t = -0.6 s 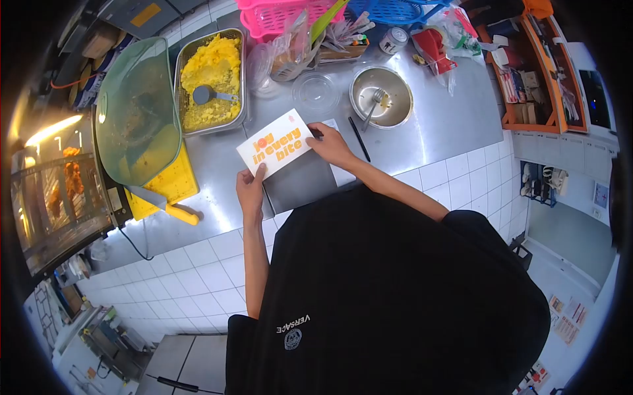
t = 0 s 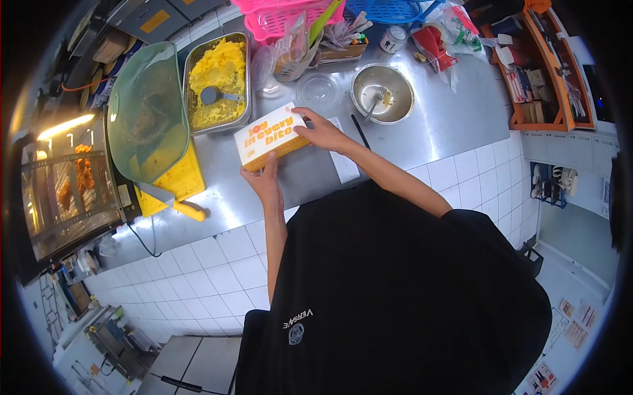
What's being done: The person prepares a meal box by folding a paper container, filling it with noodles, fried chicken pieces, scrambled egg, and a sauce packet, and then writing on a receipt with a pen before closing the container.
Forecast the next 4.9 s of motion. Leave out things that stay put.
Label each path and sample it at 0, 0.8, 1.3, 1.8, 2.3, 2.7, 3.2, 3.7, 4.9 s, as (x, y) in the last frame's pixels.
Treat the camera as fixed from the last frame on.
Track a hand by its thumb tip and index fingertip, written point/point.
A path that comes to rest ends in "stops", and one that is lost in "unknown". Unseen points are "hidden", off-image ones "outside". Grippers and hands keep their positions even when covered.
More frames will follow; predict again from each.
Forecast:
white and yellow paper meal box: (271, 136) (261, 137) (266, 136) (267, 136) (268, 134) (270, 134) (277, 132) (290, 134) (292, 130)
left hand: (270, 153)/(254, 157) (274, 152)/(247, 152) (277, 149)/(252, 151) (273, 148)/(253, 151) (278, 150)/(256, 150) (276, 151)/(262, 147) (283, 146)/(278, 146) (291, 144)/(285, 149) (289, 138)/(294, 140)
right hand: (295, 131)/(294, 113) (280, 141)/(265, 125) (281, 148)/(266, 131) (283, 149)/(267, 132) (282, 147)/(268, 129) (285, 151)/(271, 129) (319, 128)/(310, 116) (450, 56)/(447, 58) (317, 152)/(317, 155)

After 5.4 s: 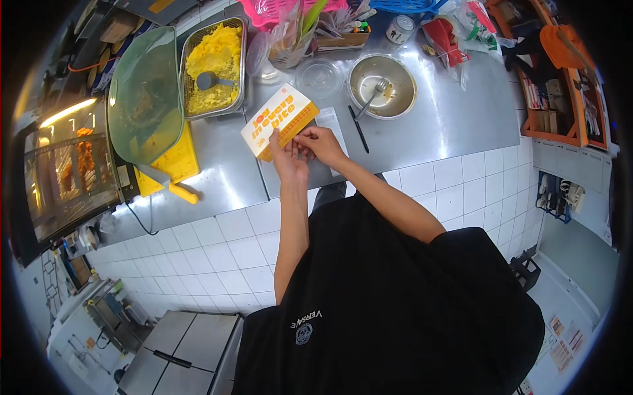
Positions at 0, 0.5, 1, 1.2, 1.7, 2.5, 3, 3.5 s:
left hand: (276, 131)/(288, 131) (276, 132)/(288, 131) (279, 133)/(288, 132) (280, 135)/(289, 133) (280, 136)/(286, 133) (255, 159)/(256, 155) (246, 159)/(245, 156) (462, 159)/(451, 140)
right hand: (296, 138)/(297, 140) (296, 139)/(296, 141) (295, 143)/(301, 146) (301, 140)/(304, 144) (294, 128)/(290, 132) (294, 133)/(311, 121) (302, 153)/(307, 149) (462, 199)/(454, 195)

